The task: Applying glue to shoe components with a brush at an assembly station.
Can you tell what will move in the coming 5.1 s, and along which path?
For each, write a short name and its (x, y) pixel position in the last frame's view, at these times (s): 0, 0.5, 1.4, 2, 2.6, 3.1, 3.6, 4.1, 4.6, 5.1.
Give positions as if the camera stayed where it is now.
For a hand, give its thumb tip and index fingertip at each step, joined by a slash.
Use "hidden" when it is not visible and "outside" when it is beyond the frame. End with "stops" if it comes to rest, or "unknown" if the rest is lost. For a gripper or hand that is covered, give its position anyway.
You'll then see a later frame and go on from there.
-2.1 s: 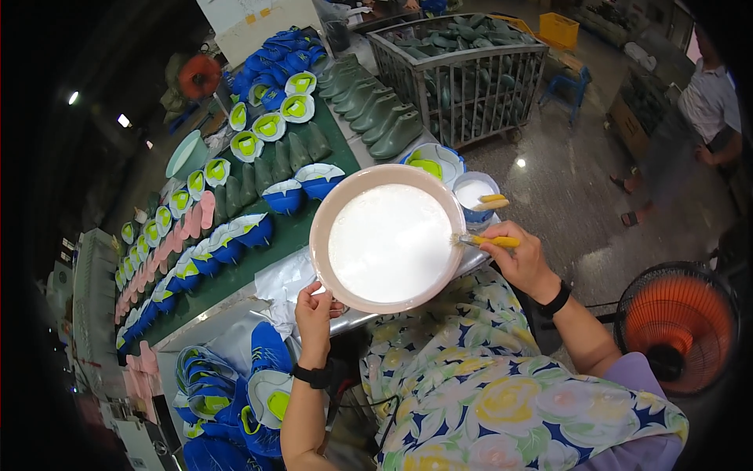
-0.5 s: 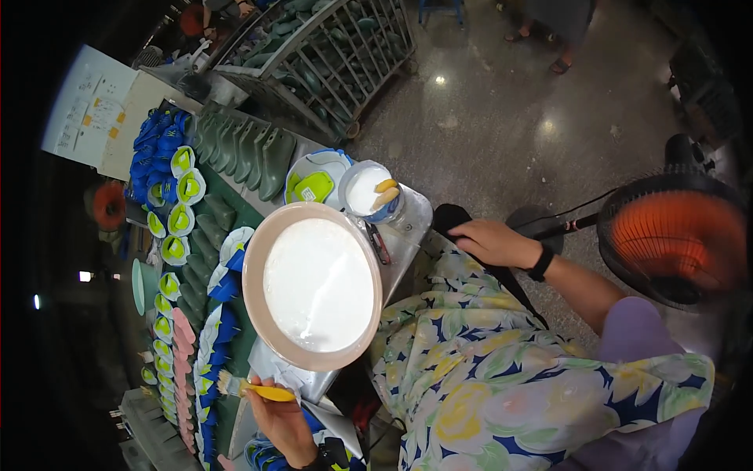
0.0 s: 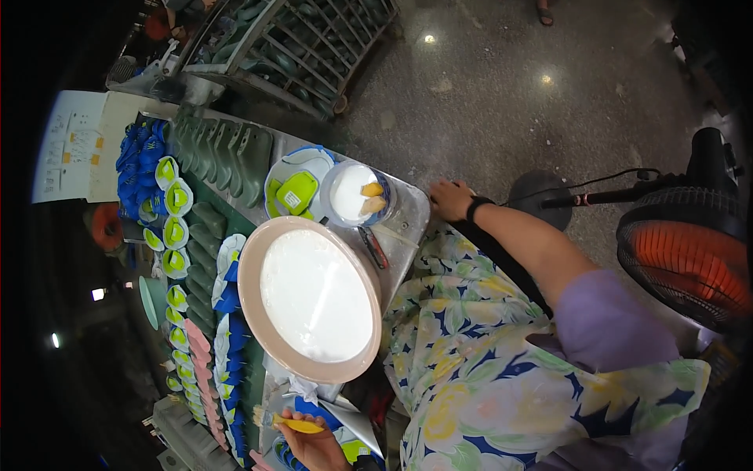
yellow-handled glue brush: (288, 423) (298, 427) (310, 424) (313, 417) (315, 410) (279, 380) (277, 387) (272, 379) (285, 408) (278, 438)
left hand: (278, 428)/(283, 411) (288, 431)/(295, 424) (301, 430)/(313, 420) (322, 412)/(334, 404) (308, 409)/(315, 401) (278, 388)/(290, 381) (273, 395)/(285, 386) (264, 382)/(278, 373) (288, 407)/(293, 399) (276, 440)/(280, 427)
right hand: (428, 207)/(430, 195) (430, 373)/(430, 372) (523, 192)/(525, 205) (507, 223)/(526, 225) (529, 207)/(543, 211) outside (484, 180)/(485, 196) (455, 183)/(458, 192) (479, 185)/(476, 185) (436, 311)/(434, 307)

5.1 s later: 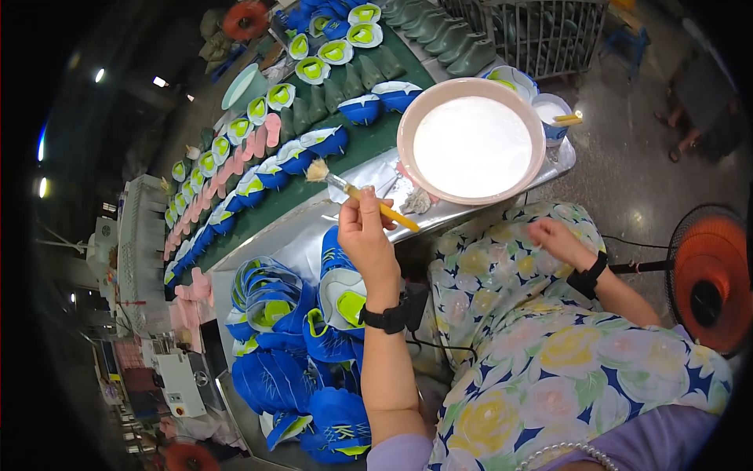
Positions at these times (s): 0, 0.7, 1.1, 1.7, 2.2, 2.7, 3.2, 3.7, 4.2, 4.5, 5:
yellow-handled glue brush: (362, 198) (357, 214) (357, 212) (360, 227) (370, 248) (439, 207) (474, 131) (521, 116) (530, 129) (529, 157) (526, 153)
left hand: (364, 193)/(374, 192) (342, 212)/(361, 204) (347, 211)/(360, 202) (351, 221)/(363, 220) (367, 241)/(373, 245) (425, 210)/(448, 205) (409, 298)/(374, 287) (403, 331)/(376, 330) (391, 323)/(376, 328) (395, 325)/(382, 332) (394, 320)/(382, 329)
right hand: (535, 230)/(531, 231) (510, 255)/(520, 257) (522, 264)/(520, 261) (518, 259)/(518, 255) (510, 267)/(512, 263) (469, 245)/(444, 208) (498, 122)/(483, 125) (529, 98)/(520, 102) (527, 126)/(529, 127) (524, 167)/(529, 161) (523, 161)/(528, 154)

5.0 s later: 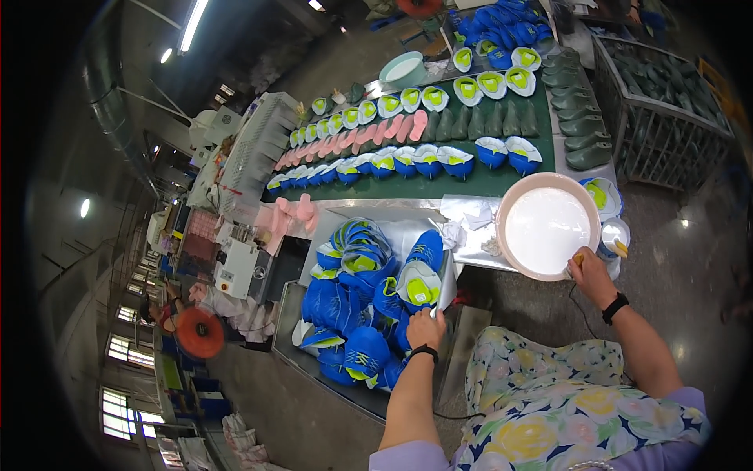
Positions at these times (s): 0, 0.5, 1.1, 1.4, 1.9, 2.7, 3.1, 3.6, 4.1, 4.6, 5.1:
yellow-handled glue brush: (578, 260) (580, 268) (586, 263) (580, 270) (557, 269) (512, 282) (497, 273) (487, 275) (474, 284) (454, 308) (419, 342)
left hand: (440, 312)/(429, 313) (441, 311)/(431, 314) (438, 314)/(428, 317) (438, 314)/(428, 316) (443, 312)/(432, 311) (474, 319)/(471, 309) (486, 298)/(489, 287) (476, 291)/(476, 286) (458, 308)/(454, 305) (432, 337)/(430, 335) (395, 371)/(395, 370)
right hand: (572, 264)/(579, 261) (573, 272)/(580, 269) (596, 256)/(587, 259) (583, 250)/(572, 256) (563, 267)/(551, 275) (526, 270)/(514, 273) (507, 258)/(497, 263) (496, 259)/(488, 265) (486, 265)/(476, 274) (470, 288)/(460, 292) (430, 327)/(419, 333)

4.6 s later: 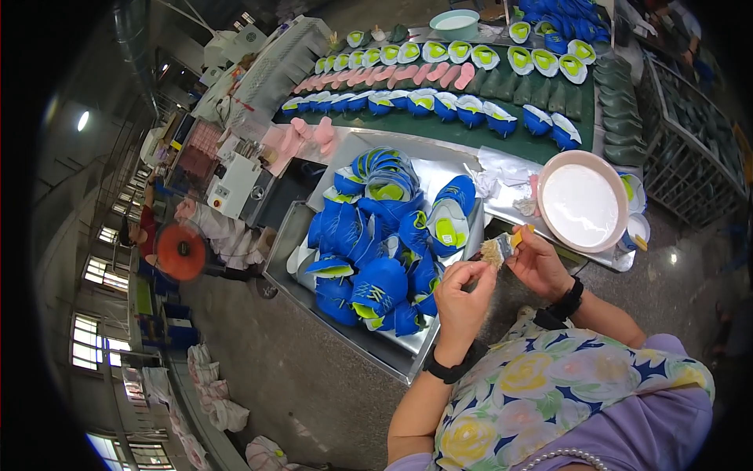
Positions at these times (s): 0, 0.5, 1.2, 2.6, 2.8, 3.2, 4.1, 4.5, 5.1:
yellow-handled glue brush: (506, 245) (462, 277) (389, 313) (325, 292) (308, 325) (277, 363) (264, 364) (259, 359) (257, 369)
left hand: (489, 268)/(485, 267) (440, 304)/(438, 303) (371, 346)/(375, 342) (283, 366)/(284, 364) (271, 361)/(270, 355) (248, 394)/(242, 391) (246, 386)/(239, 385) (246, 382)/(239, 381) (255, 382)/(249, 383)
right hand: (527, 227)/(515, 230) (478, 261)/(464, 267) (397, 293)/(391, 303) (339, 280)/(337, 288) (314, 314)/(310, 324) (276, 348)/(274, 358) (266, 348)/(267, 358) (260, 344)/(262, 354) (257, 362)/(264, 364)

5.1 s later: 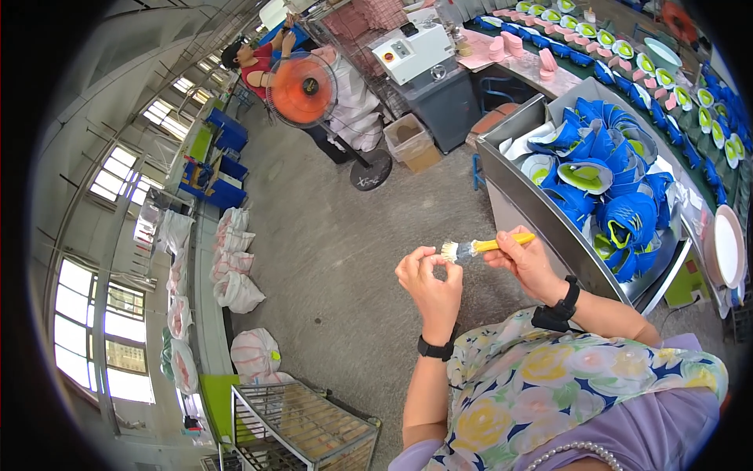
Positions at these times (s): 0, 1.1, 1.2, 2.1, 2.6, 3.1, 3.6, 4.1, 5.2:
yellow-handled glue brush: (484, 246) (504, 255) (504, 255) (499, 258) (501, 260) (492, 261) (488, 259) (481, 254) (481, 125)
left hand: (447, 266)/(443, 264) (476, 277)/(462, 266) (478, 276)/(464, 264) (480, 283)/(479, 278) (478, 284)/(478, 281) (468, 288)/(466, 284) (460, 284)/(458, 281) (450, 282)/(446, 279) (365, 220)/(365, 221)
right hand: (503, 233)/(500, 242) (511, 232)/(498, 245) (511, 233)/(497, 246) (509, 233)/(492, 247) (512, 235)/(494, 247) (503, 236)/(486, 246) (499, 234)/(486, 243) (498, 230)/(482, 238) (489, 113)/(486, 121)

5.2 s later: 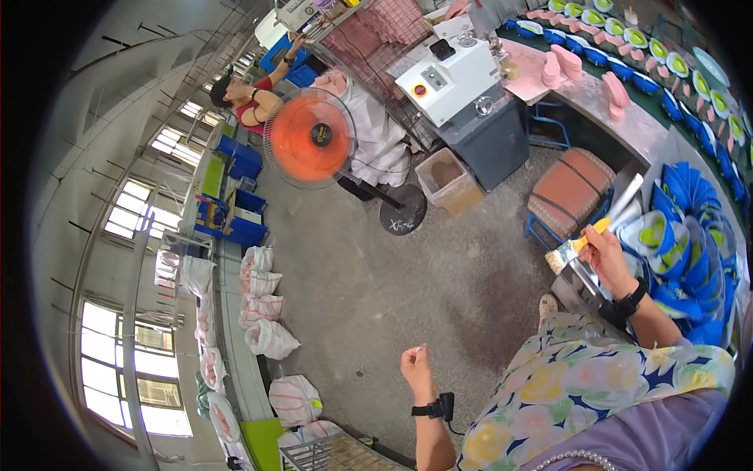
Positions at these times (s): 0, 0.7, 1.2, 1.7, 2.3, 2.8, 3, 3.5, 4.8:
yellow-handled glue brush: (578, 245) (519, 173) (483, 154) (476, 152) (476, 139) (488, 168) (486, 197) (444, 270) (530, 435)
left hand: (422, 350)/(421, 351) (413, 210)/(412, 212) (408, 213)/(408, 216) (409, 208)/(412, 211) (416, 181)/(416, 185) (437, 168)/(442, 161) (444, 188)/(449, 180) (412, 271)/(408, 260) (501, 458)/(504, 465)
right hand: (590, 229)/(584, 238) (528, 160)/(526, 167) (491, 142)/(490, 149) (482, 141)/(482, 148) (485, 130)/(479, 137) (497, 160)/(484, 164) (499, 183)/(482, 185) (460, 260)/(440, 260) (556, 429)/(538, 429)

